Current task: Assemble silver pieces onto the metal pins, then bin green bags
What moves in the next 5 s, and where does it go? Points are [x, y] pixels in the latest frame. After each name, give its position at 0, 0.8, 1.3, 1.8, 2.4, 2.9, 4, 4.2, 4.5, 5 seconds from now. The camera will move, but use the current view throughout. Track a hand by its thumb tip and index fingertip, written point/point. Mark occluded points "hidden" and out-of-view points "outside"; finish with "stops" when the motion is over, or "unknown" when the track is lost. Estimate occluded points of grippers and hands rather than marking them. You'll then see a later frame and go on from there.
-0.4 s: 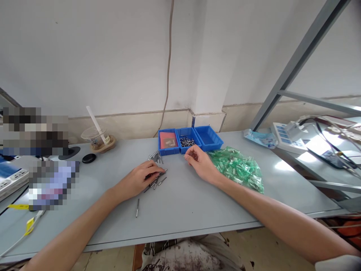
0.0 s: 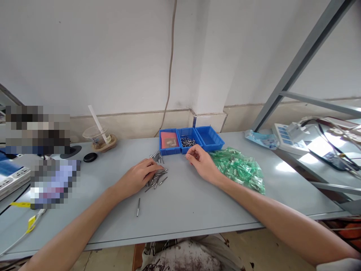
left hand: [155, 171]/[164, 170] [158, 174]/[166, 176] [155, 171]/[162, 171] [151, 169]/[153, 170] [154, 163]/[152, 165] [154, 164]/[154, 164] [150, 176]/[146, 175] [150, 181]/[147, 175] [149, 172]/[148, 174] [152, 162]/[150, 163]
right hand: [187, 155]/[189, 156] [188, 154]/[189, 155] [188, 154]/[190, 155] [188, 154]/[190, 155] [187, 154]/[190, 156] [188, 154]/[190, 155] [191, 146]/[193, 156] stops

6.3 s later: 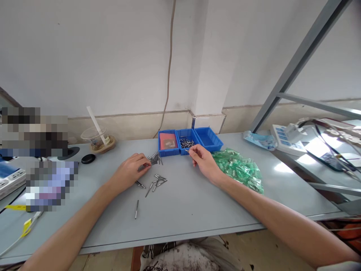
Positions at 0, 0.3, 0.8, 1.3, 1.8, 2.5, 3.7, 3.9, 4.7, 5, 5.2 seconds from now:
small bunch of metal pins: [140, 184] [140, 184] [140, 184] [140, 184] [140, 184] [140, 184] [141, 178] [143, 180] [145, 171] [142, 171] [140, 171]
left hand: [149, 165]/[150, 167] [149, 163]/[149, 163] [157, 177]/[160, 179] [148, 168]/[152, 169] [146, 163]/[145, 165] [147, 165]/[143, 167] [138, 175]/[145, 166] [141, 185]/[149, 172] [149, 174]/[148, 175] [147, 169]/[142, 171] [146, 166]/[140, 169]

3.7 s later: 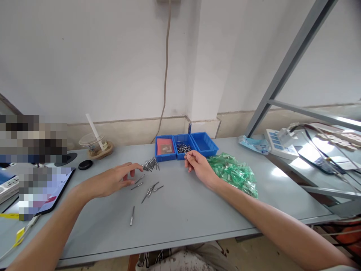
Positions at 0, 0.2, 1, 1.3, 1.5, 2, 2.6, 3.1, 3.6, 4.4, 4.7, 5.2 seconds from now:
small bunch of metal pins: [138, 184] [140, 186] [141, 177] [139, 176] [137, 176] [135, 176] [140, 173] [144, 170] [144, 170] [143, 166] hidden hidden
left hand: [134, 181]/[142, 171] [137, 190]/[145, 177] [145, 179]/[144, 180] [143, 174]/[139, 176] [143, 171]/[137, 174] [132, 176]/[136, 174] [139, 175]/[138, 173] [142, 171]/[139, 170] [142, 172]/[137, 172] [157, 189]/[152, 186] [152, 187]/[152, 187] [144, 187]/[143, 186]
right hand: [186, 154]/[186, 159] [186, 154]/[185, 159] [185, 154]/[186, 159] [185, 154]/[185, 159] [185, 155]/[185, 159] [185, 155]/[185, 160] [185, 155]/[185, 160] [186, 154]/[187, 158] [182, 160]/[182, 161] [185, 156]/[184, 158] stops

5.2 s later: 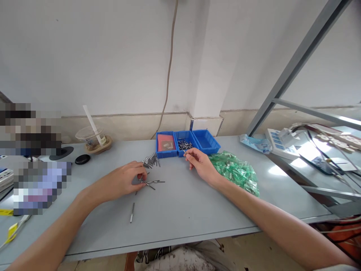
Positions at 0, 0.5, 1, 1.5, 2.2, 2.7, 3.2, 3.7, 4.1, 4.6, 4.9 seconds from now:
bunch of metal pins: [152, 183] [154, 182] [154, 181] [146, 174] [143, 169] stops
metal pin: [136, 191] [136, 191] [136, 191] [136, 191] [136, 191] [136, 191] [143, 186] [137, 171] [138, 171] hidden hidden
left hand: [144, 183]/[143, 183] [151, 182]/[155, 181] [155, 182]/[162, 184] [146, 176]/[146, 177] [140, 168]/[138, 172] [136, 170]/[135, 173] [142, 183]/[141, 185] [138, 170]/[137, 172] [139, 169]/[137, 171] [142, 185]/[134, 186] [130, 219]/[134, 198]
right hand: [186, 154]/[186, 157] [186, 155]/[186, 157] [186, 155]/[185, 158] [186, 155]/[186, 158] [185, 156]/[187, 157] [186, 154]/[185, 158] [186, 154]/[185, 156] [184, 157]/[187, 157] [186, 153]/[184, 159] [185, 154]/[188, 159] [193, 144]/[189, 149]

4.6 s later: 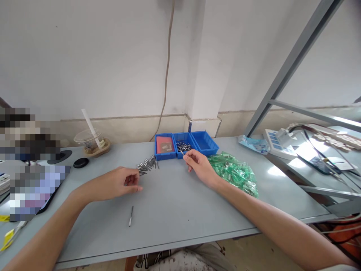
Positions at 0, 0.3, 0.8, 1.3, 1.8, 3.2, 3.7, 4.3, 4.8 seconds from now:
metal pin: [131, 216] [131, 217] [141, 185] [138, 183] [135, 181] hidden hidden hidden hidden
metal pin: [183, 154] [187, 152] [186, 152] [173, 171] [162, 171] [163, 169] [162, 169] [170, 164] [174, 167]
left hand: [141, 187]/[133, 188] [128, 222]/[133, 201] [140, 187]/[134, 190] [130, 180]/[133, 181] [131, 180]/[133, 181] [149, 175]/[153, 157] [150, 175]/[154, 157] [150, 175]/[157, 162] [150, 175]/[155, 160]
right hand: [183, 156]/[186, 160] [192, 146]/[187, 151] [188, 149]/[186, 155] [176, 173]/[172, 172] [167, 190]/[160, 172] [167, 183]/[164, 178] [169, 177]/[164, 170] [172, 172]/[168, 168] [177, 167]/[174, 168]

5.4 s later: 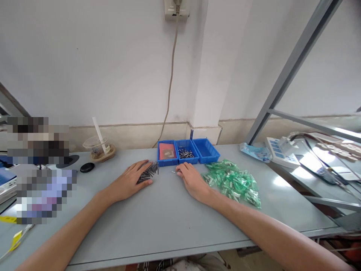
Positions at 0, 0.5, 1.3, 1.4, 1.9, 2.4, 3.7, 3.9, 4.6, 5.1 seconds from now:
metal pin: [175, 172] [177, 171] [181, 162] [180, 164] [178, 168] [178, 167] [178, 169] [176, 170] [168, 172] [173, 177]
left hand: [150, 181]/[153, 163] [150, 181]/[153, 163] [150, 180]/[153, 163] [150, 181]/[153, 163] [150, 181]/[153, 163] [150, 180]/[152, 163] [151, 181]/[155, 163] [151, 180]/[156, 164] [154, 178]/[160, 166] [154, 179]/[159, 168]
right hand: [181, 171]/[177, 175] [180, 172]/[179, 173] [183, 165]/[183, 167] [184, 167]/[183, 167] [181, 169]/[180, 172] [179, 169]/[179, 173] [178, 172]/[175, 169] [171, 183]/[165, 172] [171, 183]/[168, 180] [178, 175]/[179, 177]

